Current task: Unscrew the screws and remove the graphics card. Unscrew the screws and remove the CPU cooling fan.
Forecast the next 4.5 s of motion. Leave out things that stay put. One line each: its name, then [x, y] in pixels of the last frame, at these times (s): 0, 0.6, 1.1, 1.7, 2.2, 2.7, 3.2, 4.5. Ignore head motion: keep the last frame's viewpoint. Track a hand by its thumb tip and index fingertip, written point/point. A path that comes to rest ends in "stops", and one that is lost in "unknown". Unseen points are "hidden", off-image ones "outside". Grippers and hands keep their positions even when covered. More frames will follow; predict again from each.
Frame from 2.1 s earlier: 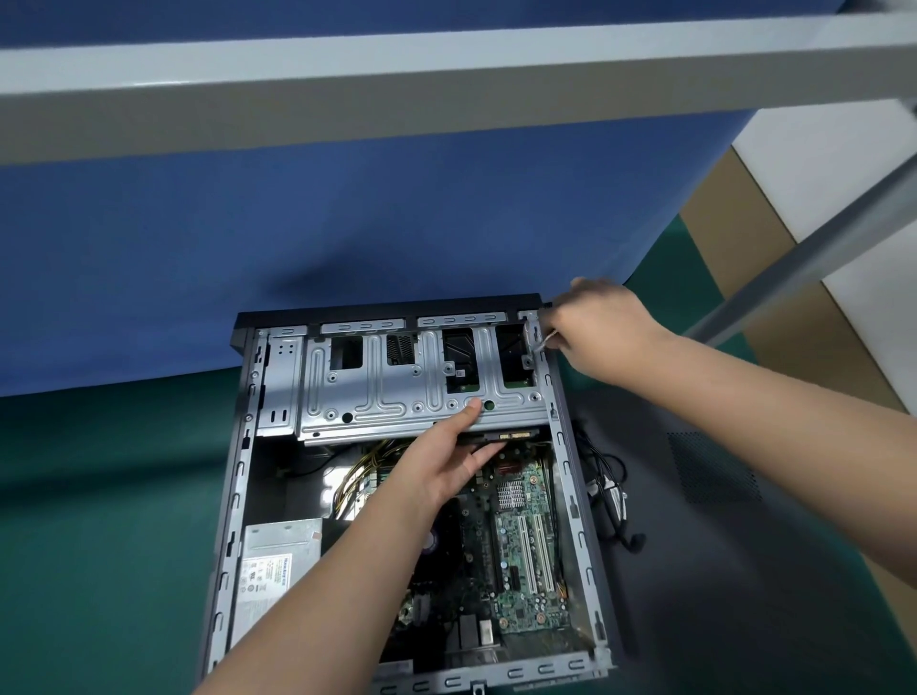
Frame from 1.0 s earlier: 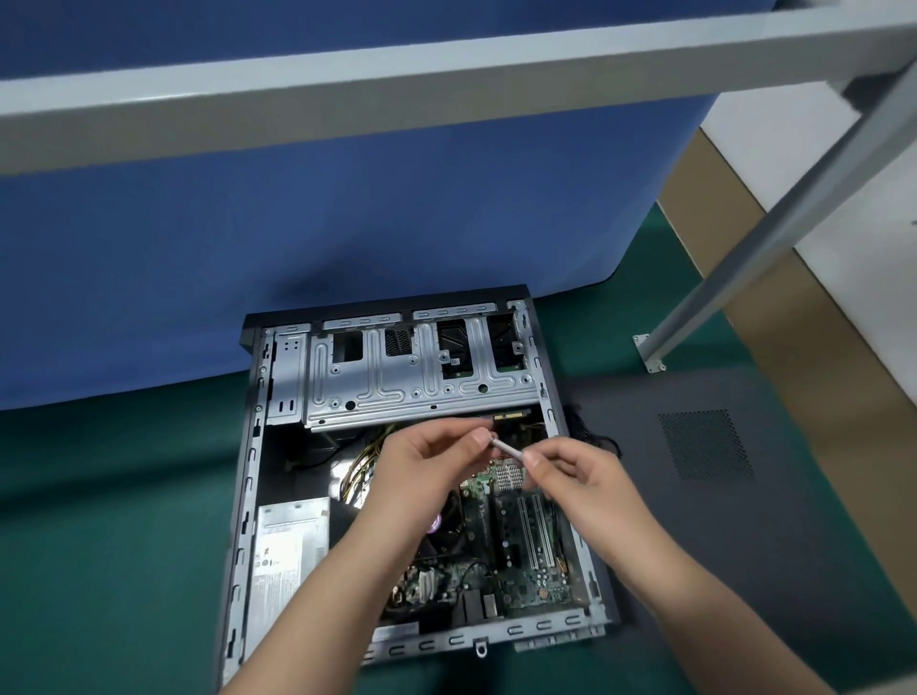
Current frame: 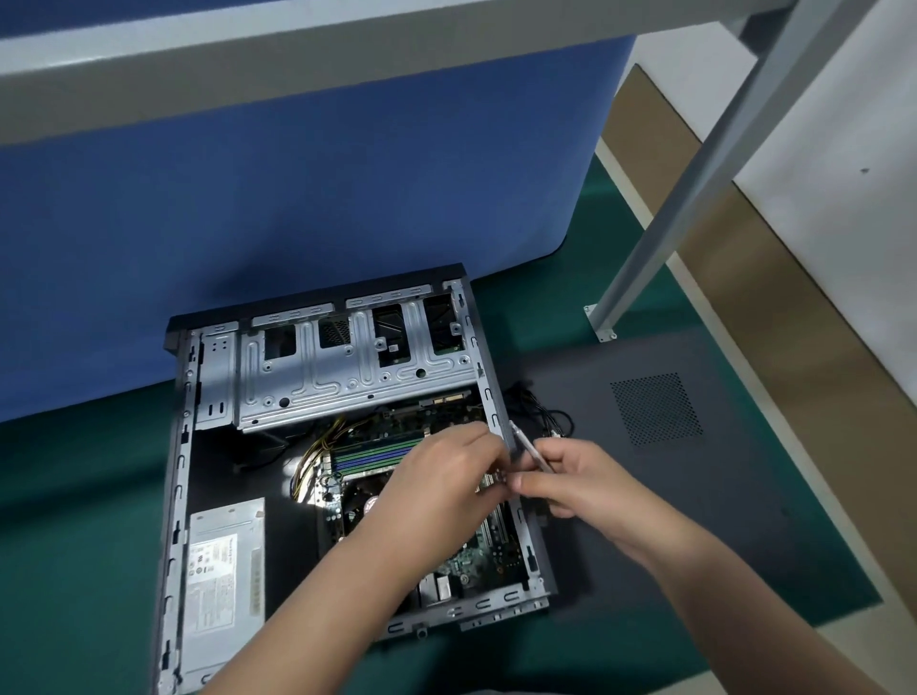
small silver screwdriver: [533, 450] [588, 422] [595, 419] [493, 476] [631, 432] [587, 411] [583, 405] hidden
black hard drive with green circuit board: [427, 367] [425, 371] [436, 396] [432, 481] [570, 421] [548, 409] [543, 423] [523, 421]
left hand: [516, 486]/[505, 467] [406, 416]/[411, 415] [426, 408]/[430, 414] [418, 497]/[428, 491] [425, 416]/[405, 369] [375, 449]/[385, 382] [379, 468]/[375, 402] [424, 533]/[395, 446]
right hand: [504, 483]/[508, 485] [583, 436]/[581, 438] [576, 438]/[578, 430] [466, 481]/[474, 499] [599, 448]/[596, 450] [570, 425]/[567, 422] [577, 414]/[586, 405] [414, 461]/[413, 458]

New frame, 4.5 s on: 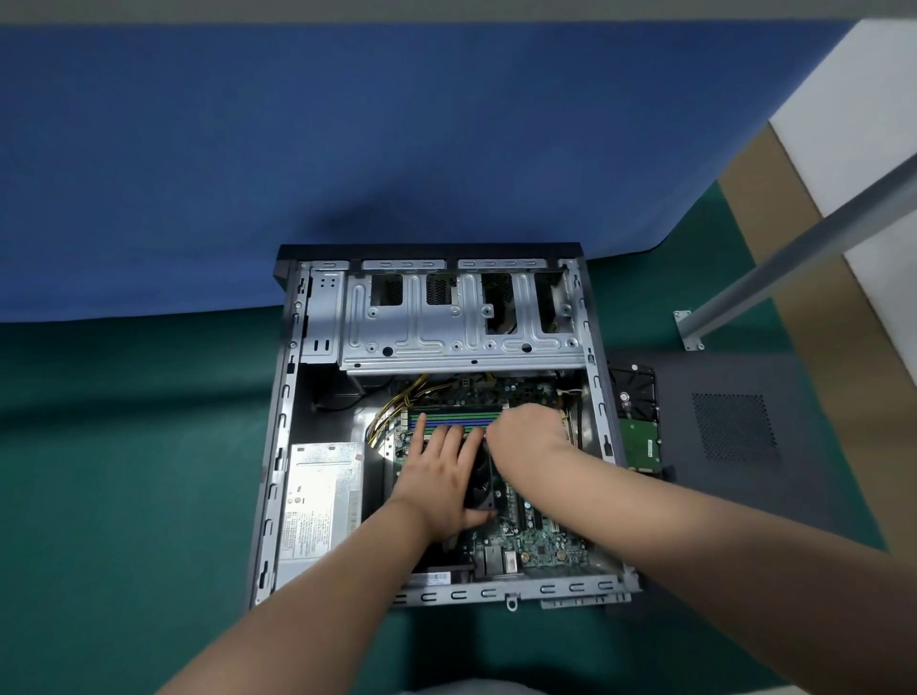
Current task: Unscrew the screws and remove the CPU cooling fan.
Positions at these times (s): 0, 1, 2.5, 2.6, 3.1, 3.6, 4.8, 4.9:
right hand: [505, 434]/[498, 431] [507, 455]/[510, 456] [501, 439]/[506, 445] [510, 443]/[506, 451] [496, 451]/[489, 459] [512, 436]/[516, 449] [510, 440]/[505, 454] [520, 431]/[519, 446]

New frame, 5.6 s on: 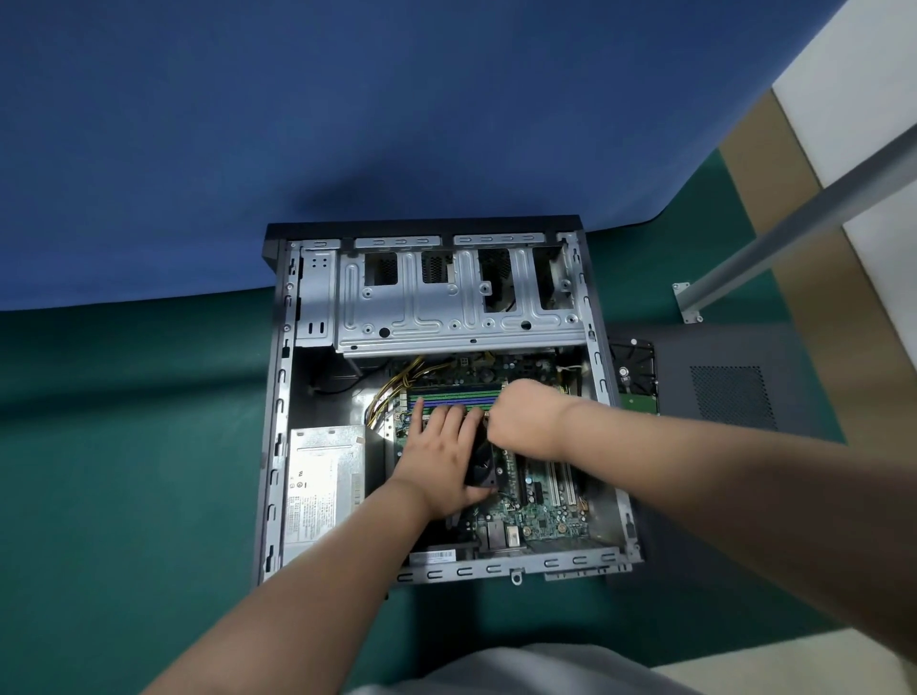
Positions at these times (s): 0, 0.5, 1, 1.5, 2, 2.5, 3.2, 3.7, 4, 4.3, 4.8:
small silver screwdriver: hidden hidden hidden hidden hidden hidden hidden [529, 454] [529, 473] stops
right hand: [511, 420]/[509, 431] [509, 422]/[509, 431] [491, 419]/[488, 414] [494, 425]/[483, 427] [508, 420]/[512, 424] [498, 423]/[487, 427] [503, 424]/[492, 425] [528, 454]/[522, 445] [523, 463]/[524, 468] stops

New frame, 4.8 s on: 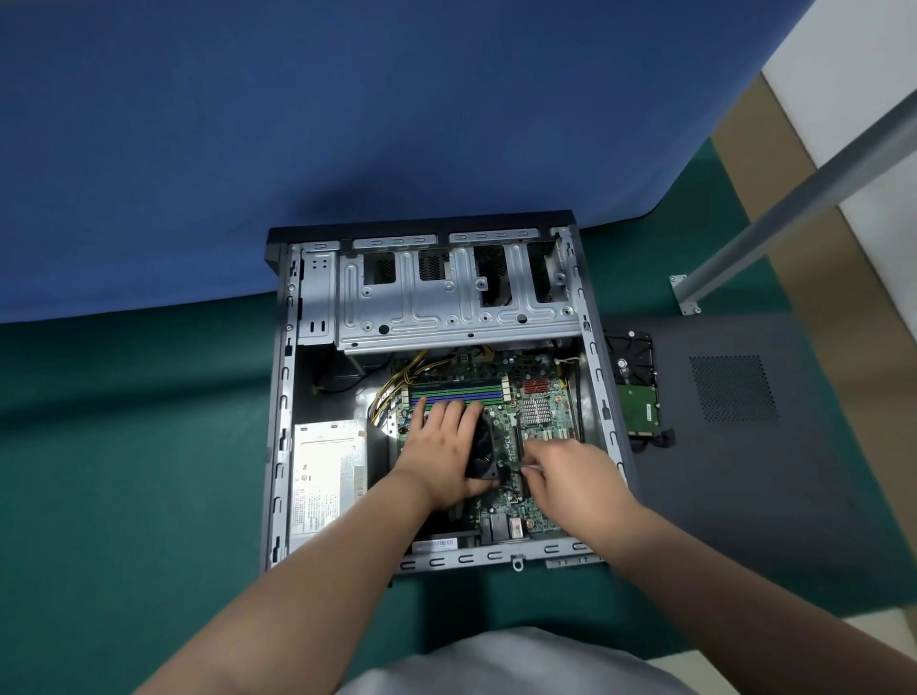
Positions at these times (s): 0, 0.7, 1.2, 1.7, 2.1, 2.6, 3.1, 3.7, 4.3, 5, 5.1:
left hand: [498, 478]/[479, 397] [497, 480]/[477, 398] [493, 476]/[477, 398] [492, 477]/[478, 398] [493, 477]/[478, 398] [495, 476]/[478, 398] [481, 468]/[477, 397] [493, 476]/[478, 400] stops
right hand: [524, 460]/[524, 460] [530, 467]/[518, 453] [491, 457]/[492, 439] [513, 466]/[497, 464] [503, 473]/[500, 469] [511, 458]/[508, 456] [480, 473]/[495, 443] [502, 468]/[491, 472] [505, 454]/[509, 441] [505, 470]/[497, 468] [511, 460]/[505, 453]

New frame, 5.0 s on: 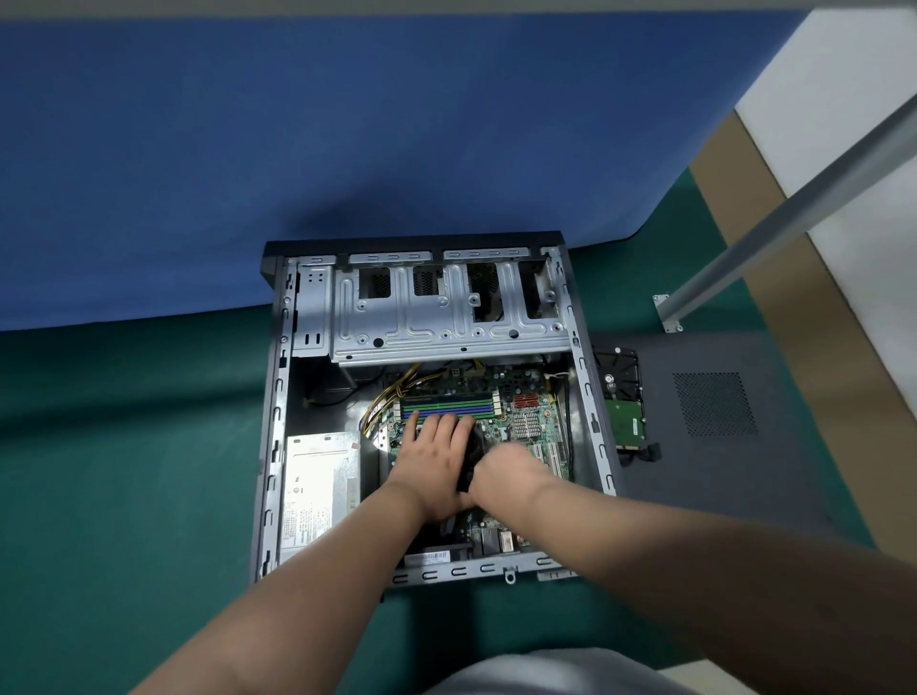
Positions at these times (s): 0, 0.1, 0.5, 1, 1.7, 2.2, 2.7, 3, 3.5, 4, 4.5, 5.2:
right hand: [497, 482]/[488, 481] [502, 473]/[496, 466] [508, 470]/[521, 486] [490, 477]/[492, 457] [500, 480]/[505, 475] [489, 476]/[488, 461] [505, 477]/[503, 468] [505, 472]/[506, 471] [482, 477]/[482, 459] [506, 475]/[507, 474] [510, 474]/[514, 454] [495, 478]/[491, 459]

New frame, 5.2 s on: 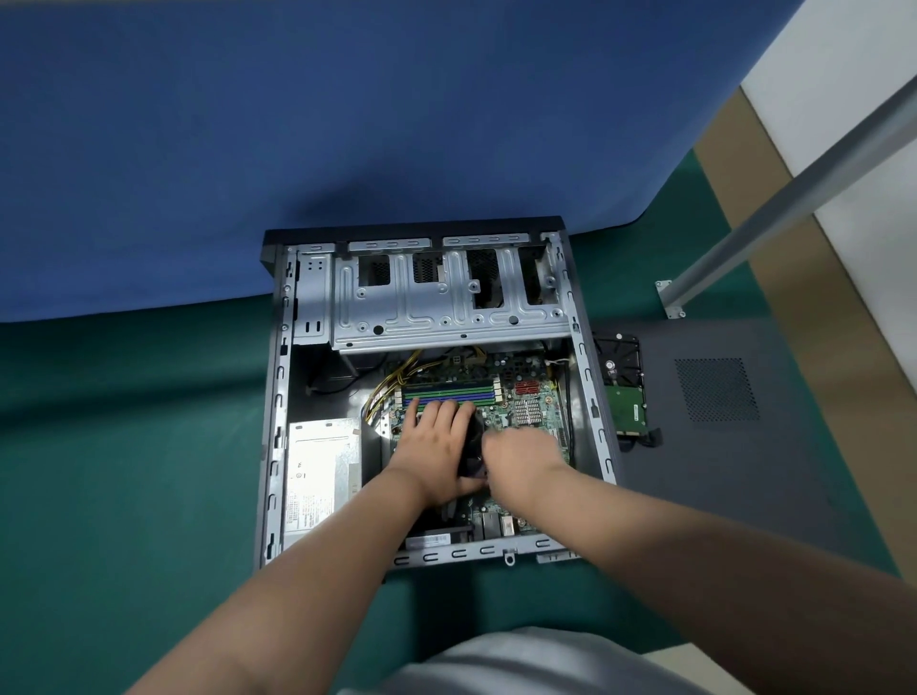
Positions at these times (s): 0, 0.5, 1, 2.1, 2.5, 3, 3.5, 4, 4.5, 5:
small silver screwdriver: hidden hidden hidden [392, 453] [383, 477] hidden hidden hidden hidden hidden
left hand: [487, 475]/[469, 398] [481, 473]/[469, 400] [489, 477]/[468, 391] [382, 465]/[398, 442] [381, 488]/[387, 480] [388, 472]/[395, 471] [388, 472]/[394, 473] [395, 458]/[409, 449] [403, 453]/[402, 460] [416, 450]/[392, 448]
right hand: [495, 463]/[492, 445] [496, 471]/[483, 462] [514, 451]/[509, 462] [481, 487]/[485, 420] [489, 489]/[486, 441] [482, 489]/[469, 457] [483, 490]/[470, 458] [450, 486]/[439, 401] [465, 473]/[434, 400] [443, 481]/[434, 400]

